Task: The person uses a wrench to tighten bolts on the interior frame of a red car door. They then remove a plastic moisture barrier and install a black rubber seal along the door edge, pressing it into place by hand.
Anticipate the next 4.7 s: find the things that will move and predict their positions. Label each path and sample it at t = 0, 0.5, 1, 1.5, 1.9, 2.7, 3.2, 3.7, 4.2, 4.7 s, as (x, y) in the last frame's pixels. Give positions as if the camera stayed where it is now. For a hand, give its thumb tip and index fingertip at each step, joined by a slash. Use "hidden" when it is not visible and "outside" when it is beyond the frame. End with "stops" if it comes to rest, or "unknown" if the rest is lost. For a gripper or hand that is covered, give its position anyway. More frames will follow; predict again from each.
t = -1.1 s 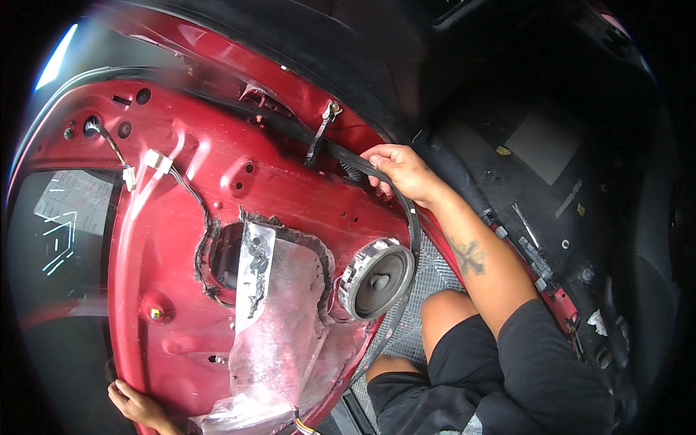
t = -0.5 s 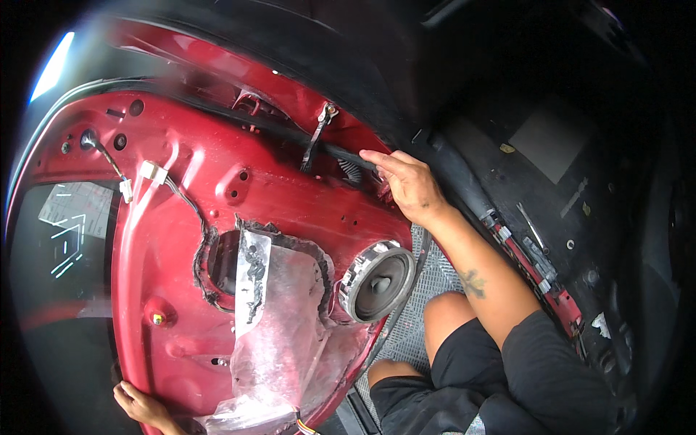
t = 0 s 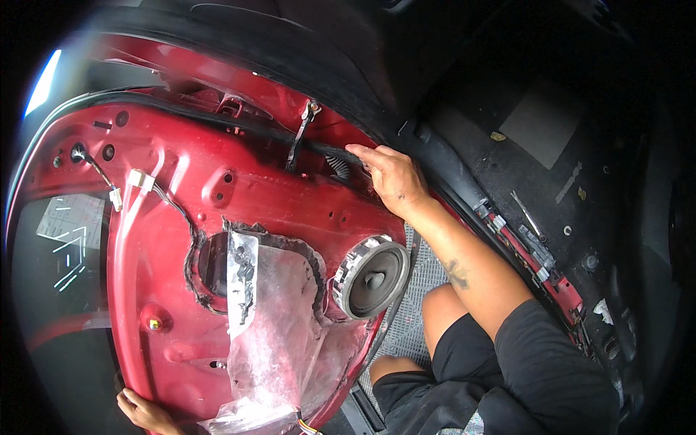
black rubber door seal: (335, 152) (343, 174) (371, 198) (386, 172) (377, 168) (293, 158) (298, 167) (300, 171) (283, 201) (284, 201)
small pink plastic clip: hidden hidden hidden hidden hidden (675, 220) (581, 197) (325, 186) hidden hidden
left hand: (123, 388)/(123, 388) (123, 394)/(125, 394) (355, 376)/(351, 318) (345, 146)/(350, 136) (342, 134)/(343, 127) (313, 142)/(325, 139) (311, 150)/(318, 147) (309, 171)/(306, 164) (300, 194)/(295, 186) (300, 195)/(296, 188)
right hand: (371, 160)/(351, 148) (370, 169)/(362, 183) (424, 205)/(422, 215) (603, 352)/(612, 285) unknown

